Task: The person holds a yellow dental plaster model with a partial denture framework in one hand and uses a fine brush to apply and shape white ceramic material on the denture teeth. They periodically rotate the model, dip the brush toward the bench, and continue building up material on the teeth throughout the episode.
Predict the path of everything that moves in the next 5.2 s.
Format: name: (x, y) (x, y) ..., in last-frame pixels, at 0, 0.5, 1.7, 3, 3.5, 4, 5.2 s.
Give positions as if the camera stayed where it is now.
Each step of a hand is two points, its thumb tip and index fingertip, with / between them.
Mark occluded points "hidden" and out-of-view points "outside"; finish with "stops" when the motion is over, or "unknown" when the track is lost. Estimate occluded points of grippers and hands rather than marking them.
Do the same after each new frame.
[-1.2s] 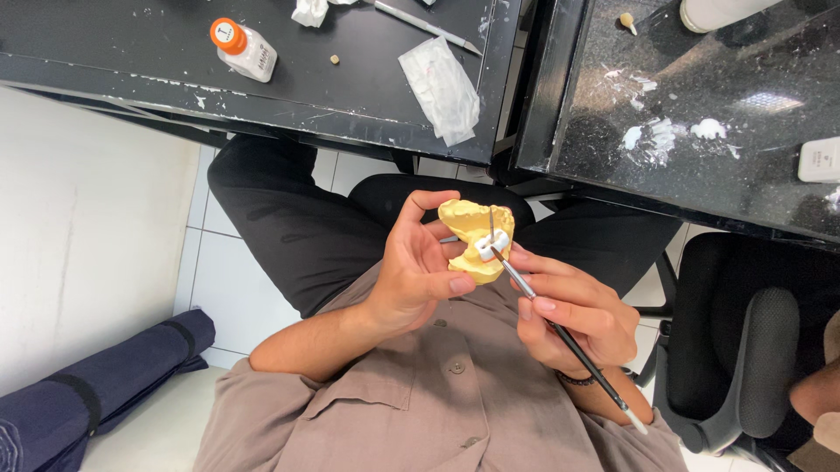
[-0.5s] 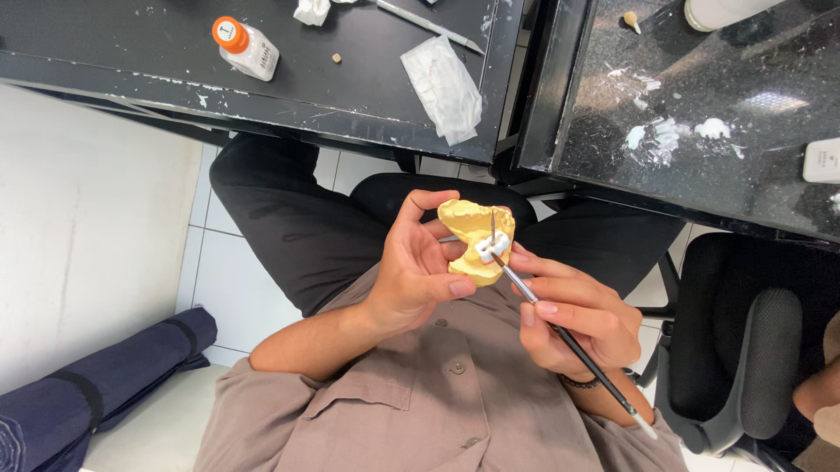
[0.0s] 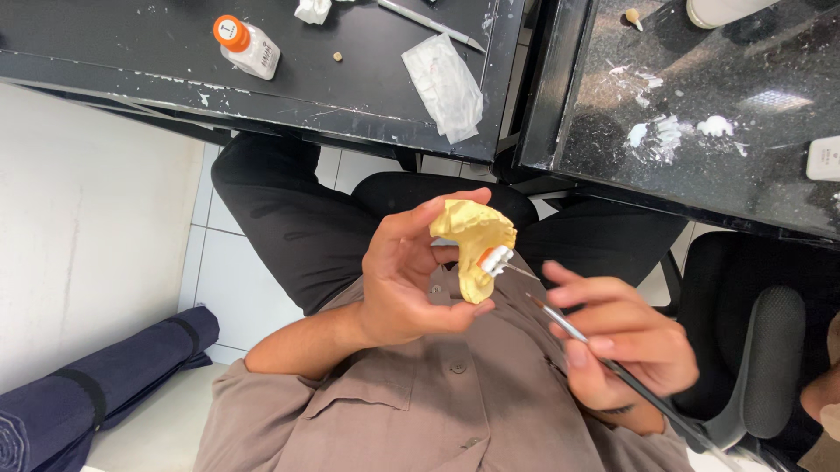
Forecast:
fine black-handled brush: (617, 368) (643, 363) (619, 341) (686, 370) (564, 353) (565, 354) (563, 365)
thin metal pin: (520, 271) (514, 285) (511, 286) (489, 256) (481, 232) (487, 237) (488, 242)
left hand: (485, 310)/(439, 209) (469, 314)/(452, 195) (476, 314)/(463, 198) (463, 298)/(464, 183) (464, 286)/(455, 180) stops
right hand: (570, 333)/(600, 329) (564, 334)/(604, 320) (528, 298)/(578, 291) (638, 362)/(637, 305) (521, 300)/(546, 301) (512, 296)/(541, 293) (511, 304)/(545, 304)

